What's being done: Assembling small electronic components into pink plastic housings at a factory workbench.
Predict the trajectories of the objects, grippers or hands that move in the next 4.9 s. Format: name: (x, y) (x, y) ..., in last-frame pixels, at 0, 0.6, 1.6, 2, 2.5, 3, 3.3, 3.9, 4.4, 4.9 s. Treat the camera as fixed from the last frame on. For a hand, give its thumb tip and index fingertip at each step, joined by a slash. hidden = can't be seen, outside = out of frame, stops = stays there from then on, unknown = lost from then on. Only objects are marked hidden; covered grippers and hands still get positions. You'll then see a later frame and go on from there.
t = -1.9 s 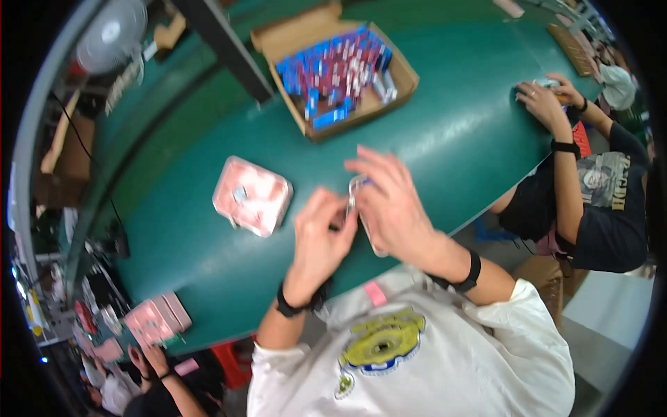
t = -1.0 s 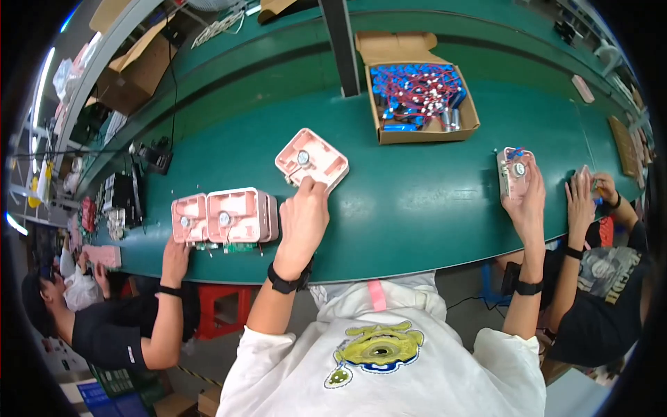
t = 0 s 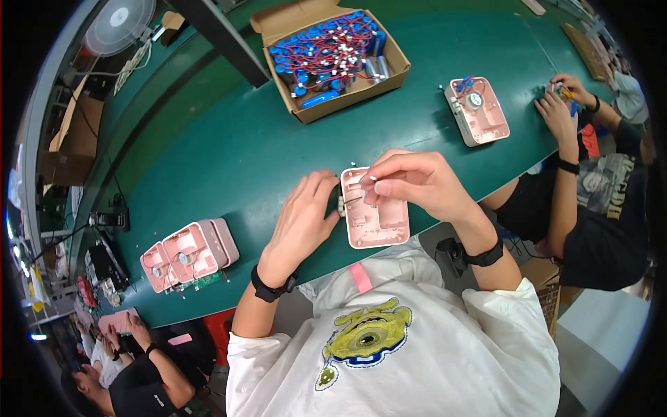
pink plastic housing with speaker: (375, 206) (389, 192) stops
left hand: (336, 208)/(339, 183) (352, 176)/(349, 163) (345, 176)/(343, 167) (348, 177)/(346, 166) (348, 178)/(346, 166) (351, 181)/(349, 165) (347, 177)/(342, 165) (347, 179)/(343, 166) (348, 182)/(343, 167) (347, 184)/(340, 171)
right hand: (379, 180)/(368, 180) (396, 146)/(387, 155) (360, 162)/(359, 157) (363, 163)/(361, 158) (362, 164)/(360, 159) (362, 160)/(365, 158) (365, 160)/(368, 155) (361, 165)/(365, 161) (355, 164)/(360, 161) (351, 167)/(355, 164)

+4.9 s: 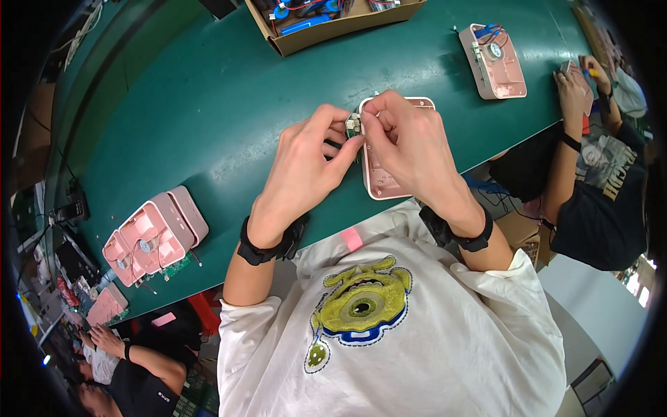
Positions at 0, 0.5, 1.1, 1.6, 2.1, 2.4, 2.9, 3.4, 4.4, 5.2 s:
pink plastic housing with speaker: (399, 147) (402, 144) (412, 140) (423, 147) (411, 147) (422, 160) (435, 183) (466, 189) (459, 193) (411, 180)
blue battery with red wires: hidden hidden hidden hidden outside hidden hidden hidden (563, 161) (481, 152)
left hand: (359, 140)/(347, 120) (358, 140)/(350, 121) (347, 131)/(340, 114) (349, 134)/(340, 118) (343, 133)/(334, 114) (346, 137)/(338, 119) (351, 144)/(342, 126) (359, 152)/(349, 132) (363, 144)/(354, 124) (360, 145)/(357, 129)
right hand: (366, 114)/(371, 111) (371, 118)/(371, 114) (398, 62)/(402, 45) outside outside outside unknown

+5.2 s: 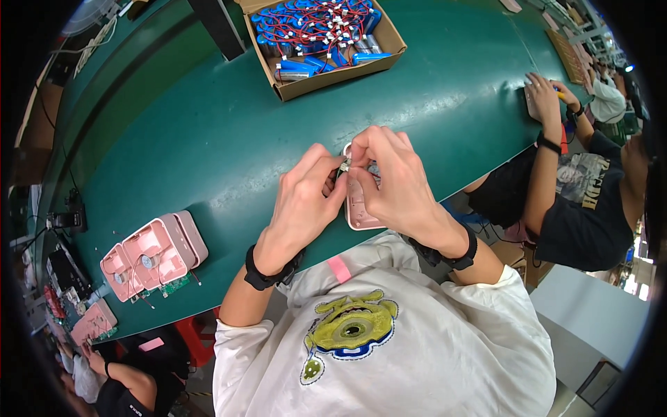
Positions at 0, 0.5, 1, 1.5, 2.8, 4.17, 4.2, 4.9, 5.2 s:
pink plastic housing with speaker: (373, 187) (375, 185) (376, 157) (505, 102) (491, 83) stops
pink plastic housing with speaker: (154, 252) (154, 252) (154, 252) (160, 255) (283, 219) (398, 168) (397, 167) (407, 171) (406, 171)
pink plastic housing with speaker: (189, 240) (189, 240) (189, 240) (192, 242) (258, 190) stops
stack of pink plastic housings: (118, 273) (118, 273) (118, 273) (118, 273) (170, 238) (173, 177) stops
blue battery with red wires: (376, 153) (368, 154) (370, 138) (504, 77) (487, 57) stops
left hand: (344, 176)/(342, 164) (344, 176)/(343, 159) (410, 207)/(414, 180) (161, 313)/(147, 309) (138, 297)/(140, 272) (438, 169)/(428, 152) (438, 166)/(428, 149) (435, 159)/(428, 140) (429, 161)/(420, 144)
right hand: (360, 170)/(358, 156) (365, 169)/(365, 137) (419, 191)/(454, 123) (505, 124)/(516, 84) (302, 348)/(259, 341) (470, 149)/(471, 119) (471, 144)/(473, 116) (514, 119)/(497, 110) (526, 124)/(509, 114)

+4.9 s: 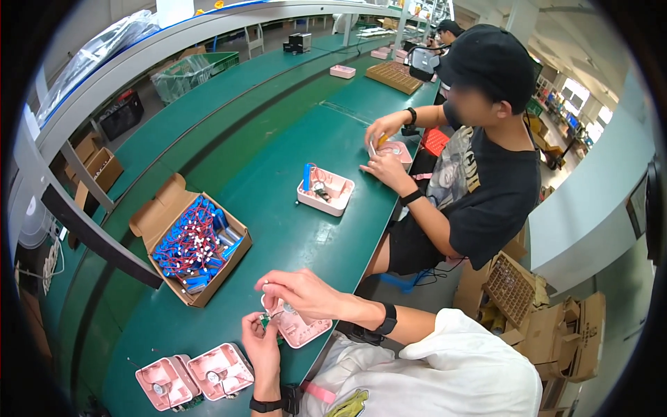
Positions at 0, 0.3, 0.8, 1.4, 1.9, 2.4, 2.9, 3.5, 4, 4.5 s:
pink plastic housing with speaker: (297, 318) (293, 320) (261, 335) (256, 333) (254, 329) (255, 329) (254, 333) (254, 337) (253, 332) (248, 331)
left hand: (273, 320)/(263, 314) (270, 325)/(260, 319) (259, 333)/(251, 328) (258, 333)/(252, 329) (257, 333)/(251, 329) (258, 335)/(251, 331) (263, 341)/(253, 333) (258, 339)/(250, 333) (258, 336)/(248, 328) (253, 334)/(244, 327)
right hand: (267, 288)/(261, 287) (269, 289)/(263, 288) (250, 314)/(243, 313) (250, 317)/(248, 318) (254, 322)/(257, 321) (258, 327)/(263, 326) (258, 328)/(263, 328) (257, 329)/(261, 328) (252, 324)/(252, 321) (248, 325)/(250, 321)

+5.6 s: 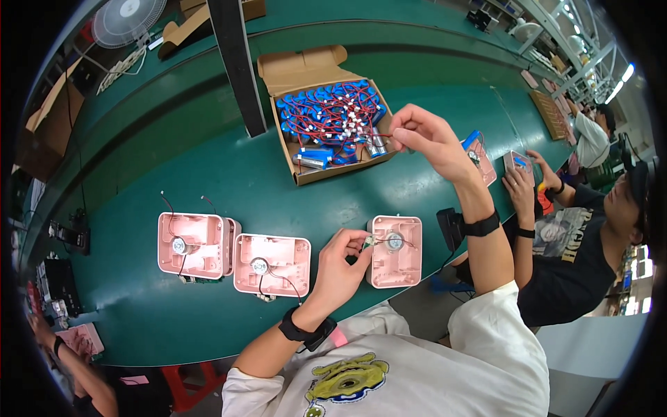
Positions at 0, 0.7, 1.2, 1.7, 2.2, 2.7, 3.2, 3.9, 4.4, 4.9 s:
pink plastic housing with speaker: (395, 251) (404, 244) (411, 240) (411, 242) (405, 245) (405, 246) (399, 248) (395, 248) (417, 247) (437, 253)
blue battery with red wires: (336, 158) (360, 150) (407, 191) (414, 204) (410, 210) (416, 213) hidden hidden hidden (440, 213)
left hand: (371, 250)/(368, 237) (374, 243)/(371, 230) (381, 239)/(377, 226) (382, 240)/(377, 227) (377, 243)/(374, 230) (379, 242)/(374, 231) (375, 240)/(372, 228) (373, 245)/(372, 229) (386, 237)/(386, 224) (408, 232)/(410, 223)
right hand: (394, 135)/(390, 134) (410, 126)/(400, 120) (410, 176)/(402, 173) (414, 201)/(414, 193) (412, 203)/(413, 197) (404, 215)/(403, 213) (385, 230)/(388, 227) (387, 234)/(387, 230) (411, 220)/(408, 212) (438, 221)/(430, 211)

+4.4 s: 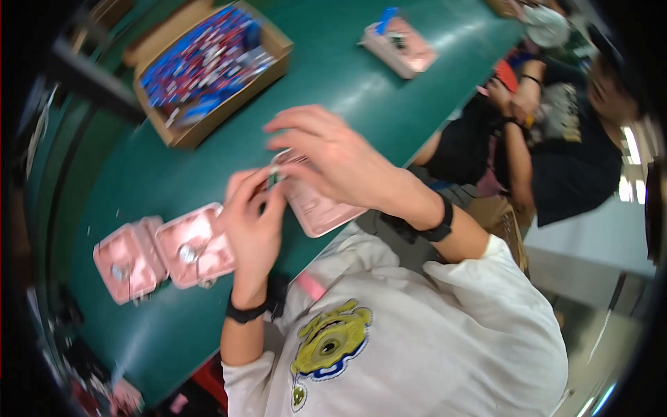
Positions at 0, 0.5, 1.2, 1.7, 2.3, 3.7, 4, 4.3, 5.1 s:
pink plastic housing with speaker: (318, 191) (311, 186) (322, 182) (334, 179) (379, 92) stops
pink plastic housing with speaker: (195, 246) (195, 246) (195, 246) (195, 246) (198, 256) (273, 210) (282, 212) (296, 208) (306, 196)
blue battery with red wires: hidden (293, 130) (303, 139) (297, 160) (361, 65) (355, 64) stops
left hand: (280, 187)/(274, 169) (306, 170)/(306, 156) (321, 183)/(310, 170) (339, 257)/(325, 222) (241, 309)/(226, 300) (235, 283)/(210, 249) (238, 258)/(225, 228) (250, 222)/(248, 195) (247, 202)/(244, 189)
right hand: (300, 153)/(289, 143) (350, 138)/(332, 128) (348, 145)/(326, 125) (366, 176)/(346, 115) (379, 134)/(397, 65) (300, 280)/(298, 278) (285, 257)/(279, 253) (287, 172)/(279, 167) (259, 192)/(254, 180)

